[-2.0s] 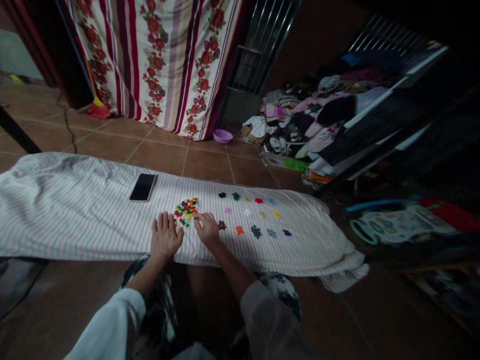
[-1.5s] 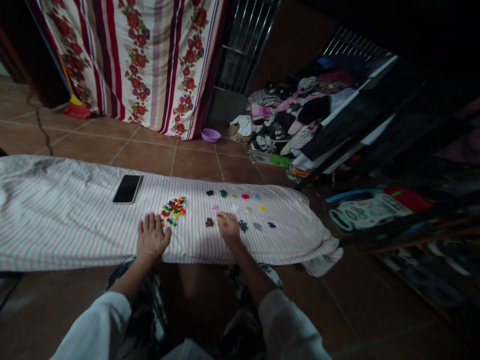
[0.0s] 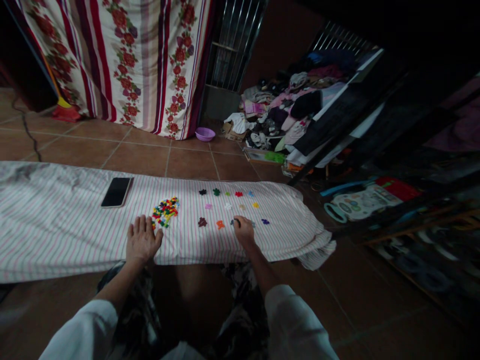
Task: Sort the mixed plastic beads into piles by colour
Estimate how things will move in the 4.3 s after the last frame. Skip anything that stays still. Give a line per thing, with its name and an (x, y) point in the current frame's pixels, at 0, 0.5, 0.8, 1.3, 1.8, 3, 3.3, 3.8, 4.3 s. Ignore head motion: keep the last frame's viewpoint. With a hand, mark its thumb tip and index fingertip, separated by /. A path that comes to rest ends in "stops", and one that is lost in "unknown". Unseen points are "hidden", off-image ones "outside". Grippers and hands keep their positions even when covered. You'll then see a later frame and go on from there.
orange bead: hidden hidden hidden hidden hidden (156, 225) (159, 228) (196, 227) (221, 229)
left hand: (160, 231)/(148, 218) (159, 231)/(148, 218) (159, 231)/(148, 218) (159, 230)/(148, 218) (157, 232)/(148, 218) (148, 229)/(149, 221) stops
right hand: (237, 222)/(233, 219) (235, 222)/(232, 218) (232, 223)/(230, 217) (235, 221)/(231, 217) (195, 223)/(190, 221) (157, 229)/(156, 228) (159, 232)/(158, 231) (195, 229)/(192, 228) (223, 233)/(220, 230)

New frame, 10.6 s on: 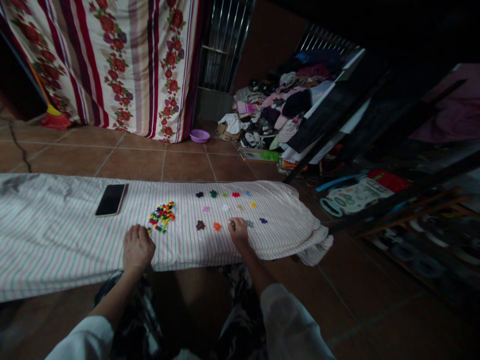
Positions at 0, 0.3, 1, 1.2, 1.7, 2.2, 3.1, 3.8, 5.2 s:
black bead: hidden hidden hidden hidden hidden hidden (173, 225) (218, 197) (203, 195)
right hand: (231, 225)/(228, 223) (231, 225)/(227, 223) (231, 220)/(228, 218) (224, 216)/(220, 213) (174, 229)/(171, 228) (165, 233)/(165, 231) (175, 228)/(173, 226) (219, 198)/(218, 197) (205, 196)/(201, 194)

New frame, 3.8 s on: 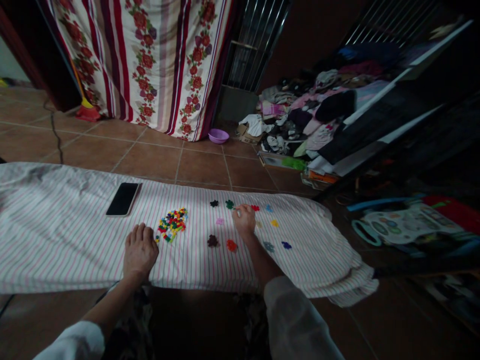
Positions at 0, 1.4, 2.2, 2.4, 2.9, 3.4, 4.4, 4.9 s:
black bead: (235, 209) (217, 204) (212, 203) (212, 203) hidden hidden hidden hidden
right hand: (236, 211)/(235, 209) (220, 207)/(215, 203) (210, 205)/(210, 202) (210, 205)/(210, 201) (209, 202)/(207, 200) (191, 217)/(185, 216) (169, 222)/(172, 211) (172, 230)/(171, 218)

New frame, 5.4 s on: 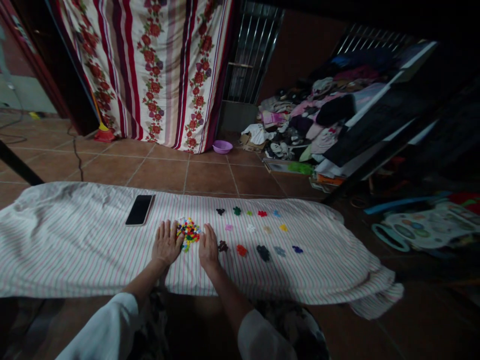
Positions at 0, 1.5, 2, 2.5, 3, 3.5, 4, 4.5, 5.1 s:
heap of mixed colourful beads: (189, 232) (197, 235) (195, 241) (197, 237) (197, 232) (196, 235) (193, 234) (190, 236) (190, 236)
left hand: (181, 238)/(179, 223) (192, 245)/(192, 228) (200, 229)/(206, 223) (192, 249)/(198, 235) (197, 250)/(201, 235) (189, 249)/(193, 233) (186, 252)/(189, 236) (176, 247)/(174, 234) (173, 249)/(169, 235)
right hand: (203, 235)/(203, 225) (205, 235)/(202, 223) (207, 234)/(206, 224) (208, 234)/(206, 224) (208, 233)/(206, 224) (208, 234)/(206, 223) (204, 236)/(201, 224) (211, 236)/(203, 230) (208, 236)/(202, 235)

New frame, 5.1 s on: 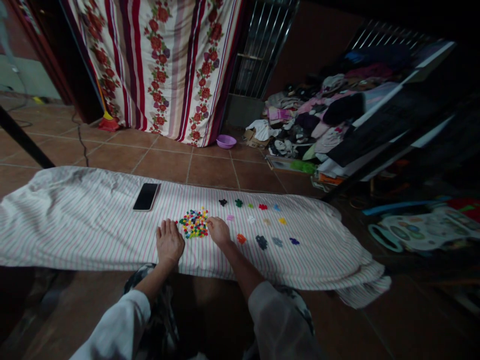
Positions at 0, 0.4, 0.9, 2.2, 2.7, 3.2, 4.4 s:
yellow bead: hidden hidden hidden hidden (200, 220) (203, 217) (287, 223)
right hand: (210, 224)/(205, 223) (208, 224)/(205, 224) (209, 224)/(204, 222) (204, 217)/(202, 220) (201, 222)/(201, 222) (203, 221)/(202, 220) (290, 227)/(286, 223)

